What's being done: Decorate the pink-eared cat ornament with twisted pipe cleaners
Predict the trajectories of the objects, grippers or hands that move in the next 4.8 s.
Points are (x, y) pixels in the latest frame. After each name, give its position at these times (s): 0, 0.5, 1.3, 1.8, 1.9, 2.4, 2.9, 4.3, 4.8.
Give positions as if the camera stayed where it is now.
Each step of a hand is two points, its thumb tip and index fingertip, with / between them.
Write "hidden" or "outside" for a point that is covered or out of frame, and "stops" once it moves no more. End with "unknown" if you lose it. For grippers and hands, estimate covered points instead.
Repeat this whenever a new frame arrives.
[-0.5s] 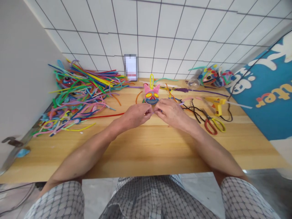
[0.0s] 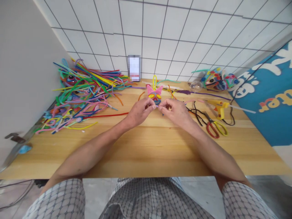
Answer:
light purple pipe cleaner: (158, 106) (157, 106) (166, 117) (167, 119) (167, 119) (160, 120) (162, 121) (165, 122) (171, 121)
left hand: (155, 106)/(153, 109) (154, 103)/(152, 107) (157, 104)/(153, 107) (154, 109)/(154, 110) (154, 110)/(154, 112) (158, 102)/(155, 108) (159, 109)/(154, 110) (160, 107)/(155, 109) (161, 105)/(157, 108)

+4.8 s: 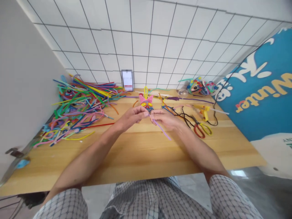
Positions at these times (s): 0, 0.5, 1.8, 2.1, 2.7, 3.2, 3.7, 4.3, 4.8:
light purple pipe cleaner: (159, 126) (154, 112) (158, 112) (160, 112) (156, 112) (152, 112) (156, 111) (151, 110) (152, 112)
left hand: (150, 113)/(147, 116) (153, 96)/(149, 103) (151, 97)/(150, 102) (152, 102)/(149, 105) (150, 97)/(149, 103) (152, 100)/(148, 105) (152, 100)/(149, 104) (150, 97)/(147, 104) (153, 100)/(148, 105)
right hand: (149, 117)/(153, 120) (150, 102)/(153, 108) (151, 103)/(154, 109) (151, 105)/(154, 110) (150, 103)/(153, 109) (148, 103)/(152, 109) (150, 103)/(153, 109) (148, 104)/(151, 109) (149, 105)/(152, 110)

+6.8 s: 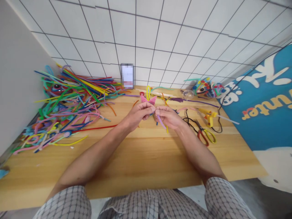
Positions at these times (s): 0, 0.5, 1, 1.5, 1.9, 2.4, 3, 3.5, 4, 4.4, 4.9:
light purple pipe cleaner: (159, 119) (154, 118) (156, 117) (159, 118) (155, 117) (158, 117) (158, 116) (152, 114) (154, 115) (157, 114) (153, 114)

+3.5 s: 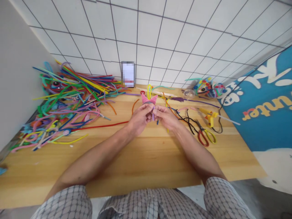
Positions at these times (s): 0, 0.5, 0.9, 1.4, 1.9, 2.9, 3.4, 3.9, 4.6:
light purple pipe cleaner: (153, 114) (155, 115) (158, 113) (154, 113) (156, 114) (153, 111) (156, 111) (155, 104) (157, 105)
left hand: (156, 104)/(153, 111) (157, 106)/(153, 110) (157, 104)/(154, 109) (156, 103)/(153, 111) (158, 107)/(155, 110) (156, 105)/(152, 111) (158, 110)/(153, 112) (156, 105)/(153, 108) (158, 107)/(154, 111)
right hand: (153, 111)/(155, 116) (153, 111)/(155, 115) (156, 110)/(159, 115) (153, 110)/(154, 115) (155, 110)/(156, 115) (152, 112)/(153, 114) (156, 112)/(159, 117) (157, 106)/(159, 105) (158, 106)/(157, 100)

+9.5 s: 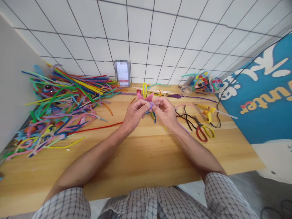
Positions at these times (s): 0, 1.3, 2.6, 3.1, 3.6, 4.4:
light purple pipe cleaner: (151, 106) (156, 131) (151, 134) (149, 134) (149, 134) (151, 132)
left hand: (151, 104)/(150, 108) (158, 131)/(153, 132) (150, 134)/(149, 137) (148, 132)/(148, 135) (148, 132)/(147, 135) (152, 133)/(149, 135)
right hand: (152, 105)/(153, 102) (157, 132)/(156, 125) (152, 133)/(151, 133) (150, 134)/(149, 132) (150, 134)/(149, 133) (151, 130)/(152, 131)

